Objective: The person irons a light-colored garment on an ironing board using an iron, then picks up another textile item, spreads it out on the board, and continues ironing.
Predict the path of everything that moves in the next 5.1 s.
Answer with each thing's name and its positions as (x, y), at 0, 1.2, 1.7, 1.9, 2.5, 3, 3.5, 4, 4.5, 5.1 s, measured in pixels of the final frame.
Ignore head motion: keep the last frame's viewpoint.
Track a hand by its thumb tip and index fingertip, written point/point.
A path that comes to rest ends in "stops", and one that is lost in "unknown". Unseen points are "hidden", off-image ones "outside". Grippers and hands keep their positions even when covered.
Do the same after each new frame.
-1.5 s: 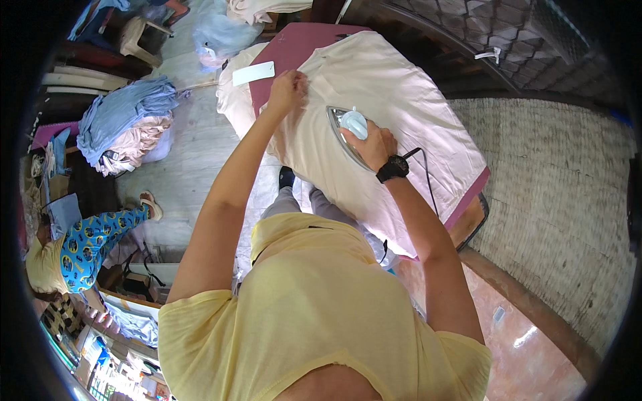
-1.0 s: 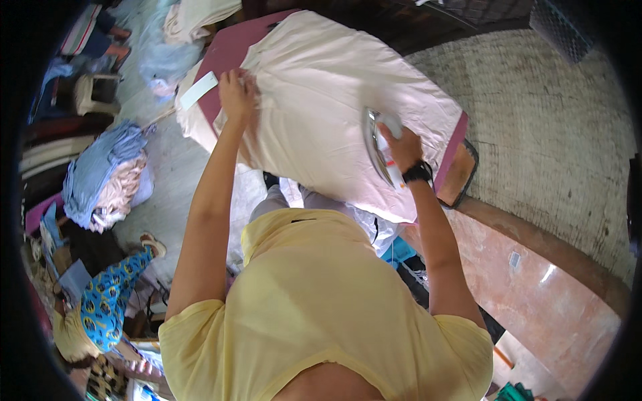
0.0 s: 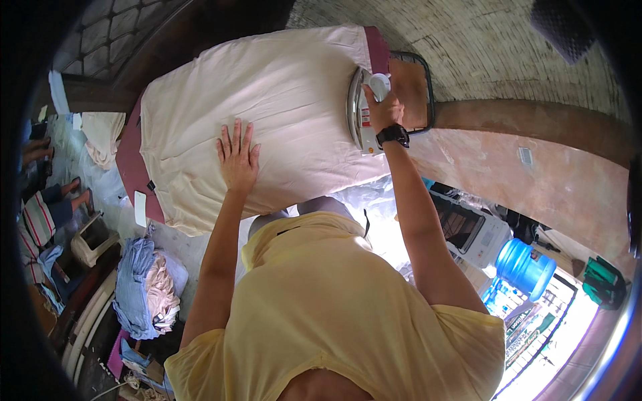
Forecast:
white steam iron: (369, 110) (415, 99) (420, 105) stops
pale pink shirt: (261, 120) (281, 124) (271, 113) (262, 121) (265, 122) (270, 115) (266, 123) (264, 120) (268, 112) (286, 111)
left hand: (257, 145)/(251, 124) (355, 85)/(358, 82) (371, 82)/(375, 80) (349, 77)/(357, 68) (149, 124)/(141, 127) (144, 84)/(136, 76) (173, 212)/(165, 215) (185, 204)/(180, 210) (248, 157)/(239, 146) (363, 167)/(380, 152)
right hand: (365, 94)/(384, 102) (413, 83)/(432, 85) (366, 102)/(374, 99) (369, 95)/(377, 90) (357, 55)/(366, 55) (360, 5)/(371, 6) (375, 153)/(383, 155) (383, 153)/(386, 157) (380, 157)/(386, 157) (381, 163)/(391, 165)

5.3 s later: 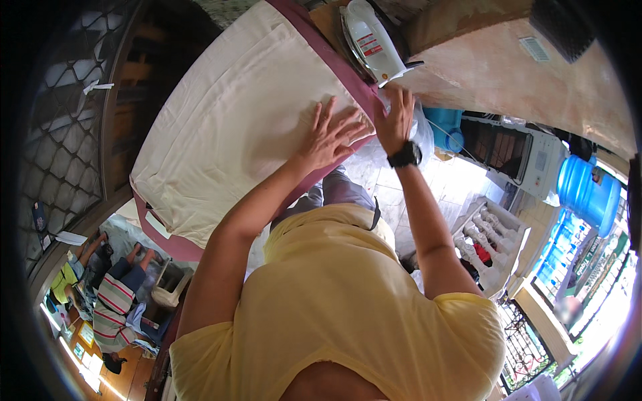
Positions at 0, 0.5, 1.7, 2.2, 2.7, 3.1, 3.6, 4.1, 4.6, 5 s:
white steam iron: (372, 42) (347, 47) (274, 118) (224, 163) (190, 204) (193, 217) (174, 189) (174, 193) (179, 201) (176, 217)
pale pink shirt: (246, 122) (246, 122) (243, 132) (229, 138) (235, 139) (231, 136) (240, 144) (235, 145) (235, 146) (231, 155)
left hand: (353, 151)/(364, 124) (366, 159)/(370, 128) (184, 218)/(178, 225) (172, 223)/(176, 231) (186, 221)/(174, 216) (180, 224)/(180, 227) (176, 208)/(182, 206) (171, 222)/(172, 222) (176, 216)/(179, 220) (195, 230)/(200, 232)
right hand: (373, 96)/(389, 89) (321, 27)/(347, 24) (267, 128)/(263, 98) (220, 176)/(213, 152) (189, 221)/(186, 196) (190, 232)/(185, 208) (170, 206)/(166, 178) (169, 209)/(166, 182) (176, 213)/(170, 188) (174, 230)/(167, 205)

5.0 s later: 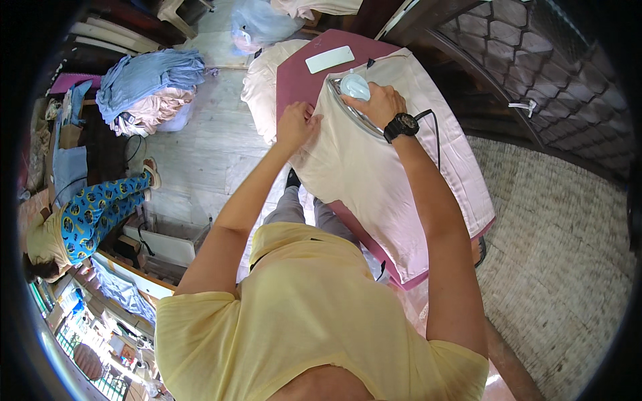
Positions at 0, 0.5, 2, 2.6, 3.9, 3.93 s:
white steam iron: (357, 101) (355, 109) (333, 130) (365, 165) (384, 225) (378, 222)
left hand: (317, 107)/(309, 110) (308, 113)/(296, 120) (298, 130)/(294, 126) (306, 118)/(296, 112) (311, 192)/(321, 190) (311, 192)/(321, 189)
right hand: (347, 98)/(373, 94) (344, 113)/(363, 101) (320, 130)/(344, 124) (341, 171)/(360, 156) (377, 226)/(377, 229) (371, 223)/(372, 226)

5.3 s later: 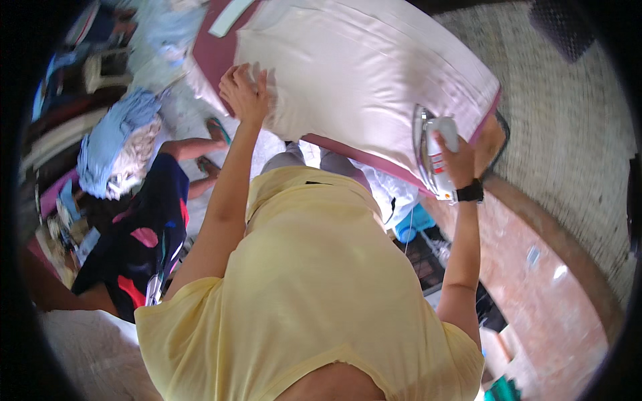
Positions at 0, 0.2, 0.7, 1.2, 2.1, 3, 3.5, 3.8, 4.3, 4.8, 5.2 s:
white steam iron: (435, 152) (459, 174) (435, 156) (418, 155) (393, 82) (450, 169) (436, 172) (408, 146) (451, 164) (434, 186) (449, 160)
pale pink shirt: (356, 85) (356, 85) (351, 88) (352, 85) (363, 71) stops
left hand: (267, 72)/(246, 66) (311, 127)/(309, 109) (283, 139)/(303, 131) (300, 138)/(300, 131) (342, 81)/(343, 63) (391, 182)/(411, 178) (373, 157)/(382, 147) (356, 90)/(359, 79) (357, 101)/(368, 88) stops
right hand: (437, 133)/(441, 138) (479, 163)/(473, 165) (430, 157)/(430, 158) (409, 161)/(416, 165) (380, 79)/(395, 78) (455, 160)/(456, 166) (423, 173)/(431, 169) (391, 141)/(391, 153) (458, 157)/(458, 161) (438, 179)/(437, 187) (459, 148)/(457, 161)

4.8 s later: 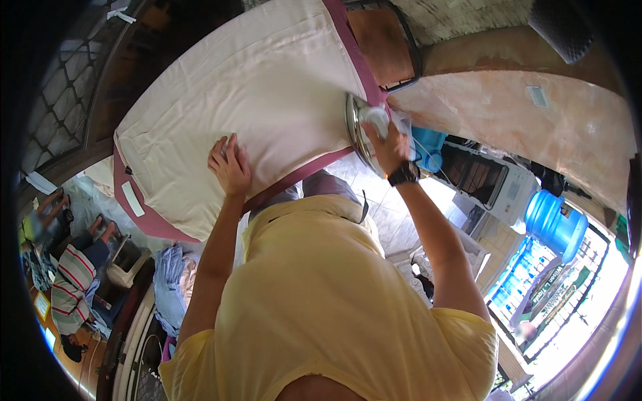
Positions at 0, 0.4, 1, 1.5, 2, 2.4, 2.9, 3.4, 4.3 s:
white steam iron: (371, 132) (355, 99) (402, 128) (368, 103) (365, 101) (357, 95) (359, 94) (395, 48) (254, 135)
left hand: (242, 150)/(234, 135) (241, 151)/(233, 135) (242, 149)/(234, 136) (241, 151)/(232, 136) (244, 152)/(234, 138) (242, 152)/(234, 138) (244, 153)/(237, 139) (180, 218)/(169, 227) (171, 204)/(176, 210)
right hand: (363, 126)/(379, 127) (347, 82)/(368, 88) (403, 107)/(411, 109) (361, 87)/(379, 95) (359, 92)/(378, 95) (349, 86)/(370, 89) (352, 78)/(371, 79) (382, 16)/(400, 28) (251, 145)/(249, 116)

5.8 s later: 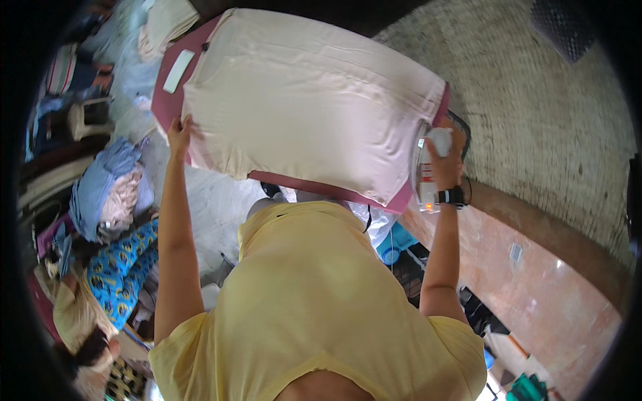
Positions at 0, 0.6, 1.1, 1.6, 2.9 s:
white steam iron: (432, 168) (444, 160) (448, 165) stops
pale pink shirt: (306, 108) (313, 107) (311, 105) (306, 117) (300, 125)
left hand: (190, 116)/(190, 119) (187, 116)/(186, 117) (191, 116)/(190, 118) (184, 154)/(182, 157) (205, 53)/(198, 43)
right hand: (424, 138)/(434, 143) (449, 142)/(464, 152) (383, 178)/(394, 182) (416, 201)/(421, 205) (414, 101)/(419, 100)

